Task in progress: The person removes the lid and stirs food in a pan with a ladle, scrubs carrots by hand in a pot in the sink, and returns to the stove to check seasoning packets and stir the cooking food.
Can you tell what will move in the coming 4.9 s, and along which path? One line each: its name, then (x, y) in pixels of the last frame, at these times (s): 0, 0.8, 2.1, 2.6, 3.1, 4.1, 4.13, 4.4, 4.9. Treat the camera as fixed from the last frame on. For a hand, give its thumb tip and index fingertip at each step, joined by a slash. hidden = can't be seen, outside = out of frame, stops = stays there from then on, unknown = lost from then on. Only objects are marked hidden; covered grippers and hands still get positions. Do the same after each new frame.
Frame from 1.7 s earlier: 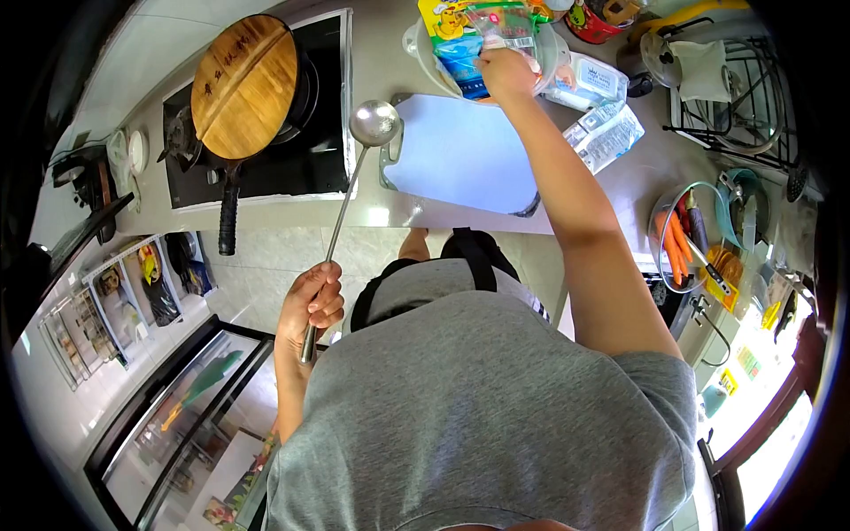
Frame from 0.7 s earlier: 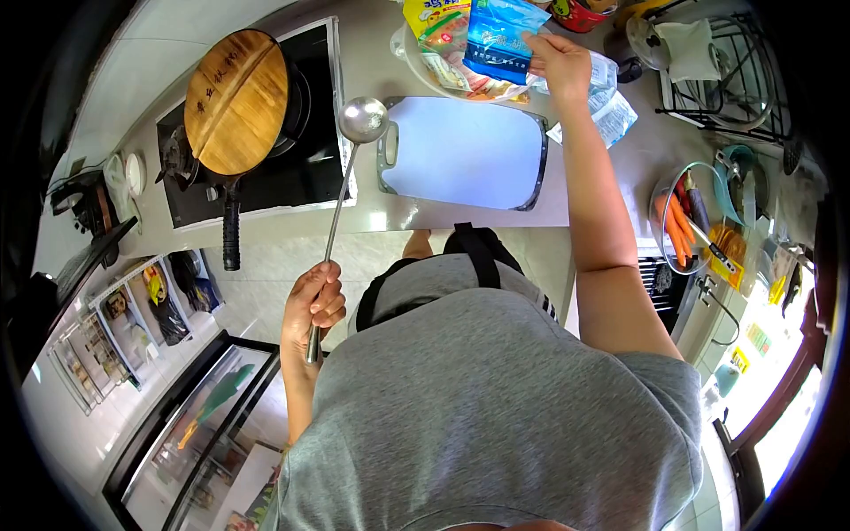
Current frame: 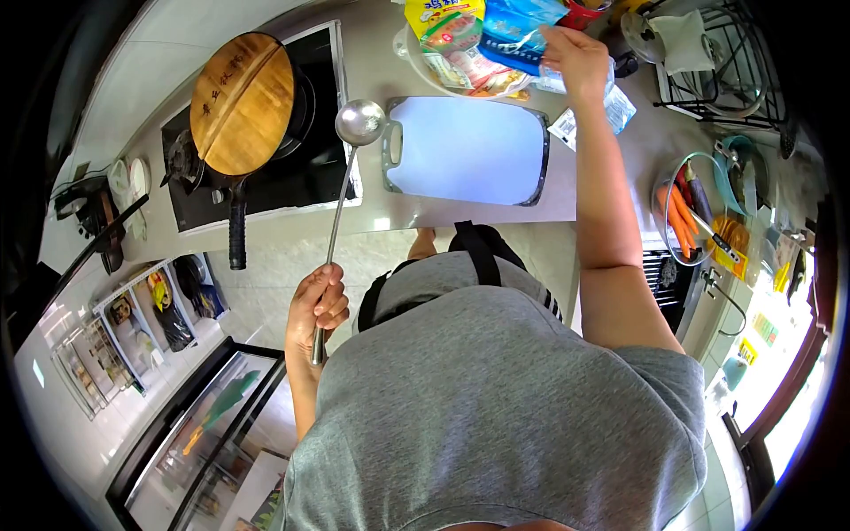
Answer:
long steel ladle: (341, 199) (330, 203) (321, 221) (324, 212) (325, 209) (321, 211) (322, 210) (339, 207) (398, 205)
blue seasoning packet: (518, 32) (499, 45) (499, 35) stops
yellow and green spouted seasoning pouch: (442, 13) (442, 13) (442, 13) (442, 13) (442, 13) (475, 4) (487, 4) (564, 19) (626, 122)
left hand: (327, 268)/(333, 282) (324, 268)/(329, 285) (324, 278)/(329, 294) (322, 271)/(328, 287) (323, 273)/(328, 290) (326, 271)/(333, 287) (326, 271)/(333, 287) (336, 267)/(340, 283) (371, 243)/(370, 260)
right hand: (541, 32)/(542, 35) (512, 46)/(520, 52) (465, 59)/(468, 52) (471, 56)/(472, 53) (471, 52)/(468, 33) (544, 12)/(540, 7) (555, 12)/(551, 6) (623, 34)/(630, 27) (677, 146)/(683, 139)

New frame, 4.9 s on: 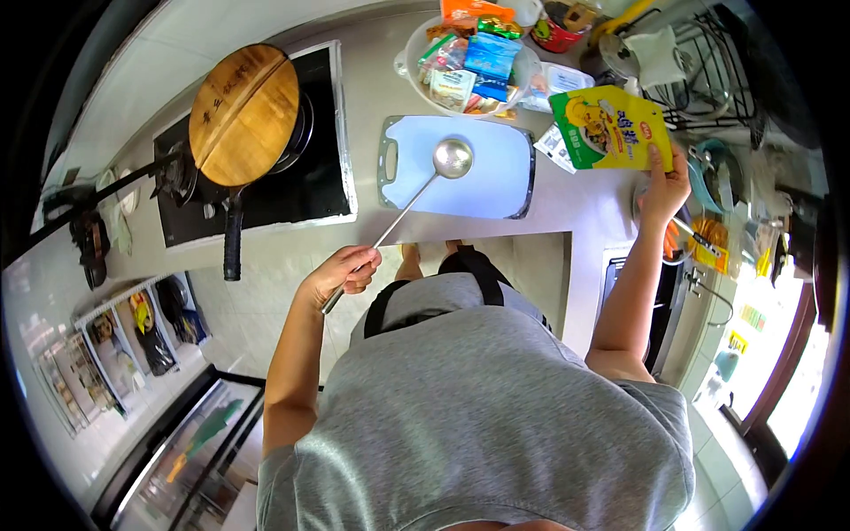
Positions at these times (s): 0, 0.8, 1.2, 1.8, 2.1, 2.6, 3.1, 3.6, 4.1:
long steel ladle: (408, 207) (450, 192) (452, 203) (437, 183) (439, 181) (393, 236) stops
yellow and green spouted seasoning pouch: (610, 129) (611, 242) (605, 228) (593, 208) (606, 218) (608, 231) (575, 212) (552, 196) (586, 172)
left hand: (374, 251)/(373, 268) (390, 223)/(392, 228) (389, 230)/(396, 232) (375, 207)/(376, 203) (376, 205)/(376, 198) (434, 209)/(431, 189) (518, 218)/(521, 211) (501, 211)/(501, 202) (442, 204)/(446, 197)
right hand: (654, 147)/(659, 141) (637, 262)/(645, 255) (632, 246)/(639, 239) (629, 224)/(633, 214) (643, 241)/(646, 228) (640, 249)/(641, 232) (632, 248)/(633, 229) (600, 228)/(607, 209) (614, 200)/(620, 185)

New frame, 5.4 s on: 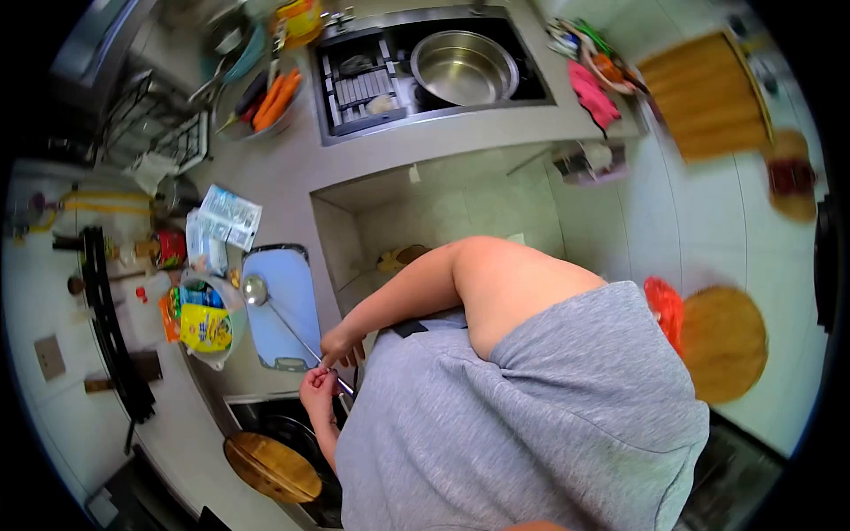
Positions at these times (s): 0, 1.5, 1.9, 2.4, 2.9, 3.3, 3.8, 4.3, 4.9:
long steel ladle: (292, 329) (389, 333) (399, 357) (356, 460) (355, 495) (342, 491) (354, 516) (363, 520) (331, 497)
left hand: (332, 372)/(328, 371) (446, 414)/(450, 418) (447, 439)/(445, 434) (389, 476)/(383, 473) (383, 524)/(381, 522) (400, 525)/(400, 526) (414, 529)/(413, 529) outside (329, 514)/(320, 518)
right hand: (328, 366)/(339, 367) (417, 349)/(409, 345) (404, 387)/(409, 394) (378, 425)/(371, 425) (382, 455)/(372, 450) (345, 463)/(341, 463) (355, 492)/(355, 492) (368, 489)/(373, 492) (352, 465)/(342, 462)

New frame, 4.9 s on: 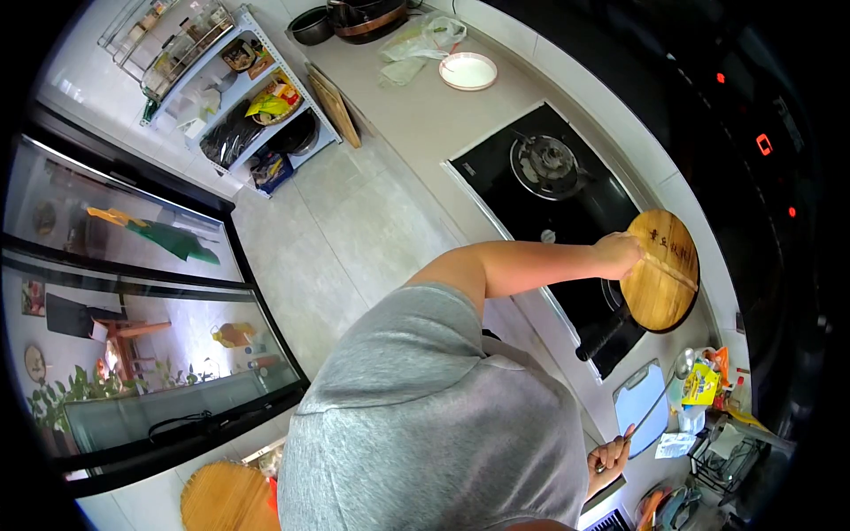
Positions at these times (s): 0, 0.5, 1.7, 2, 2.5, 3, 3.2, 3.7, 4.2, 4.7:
long steel ladle: (653, 406) (668, 419) (669, 411) (668, 418) (669, 429) (666, 440) (666, 436) (677, 367) (661, 336) (669, 324)
round wooden wok lid: (660, 269) (660, 269) (658, 269) (657, 265) (649, 261) (645, 255) (645, 242) (536, 141) (403, 179) (408, 177)
left hand: (627, 275)/(635, 259) (627, 303)/(635, 294) (629, 280)/(632, 273) (636, 284)/(643, 264) (661, 274)/(662, 261) (660, 266)/(658, 260) (664, 254)/(663, 248) (539, 164)/(536, 162) (402, 206)/(404, 201) (406, 206)/(408, 202)
right hand: (629, 444)/(633, 426) (649, 452)/(651, 435) (652, 446)/(653, 431) (650, 455)/(650, 440) (641, 468)/(644, 452) (632, 481)/(636, 466) (634, 478)/(636, 463) (651, 414)/(652, 402) (644, 366)/(641, 360) (646, 382)/(650, 371)

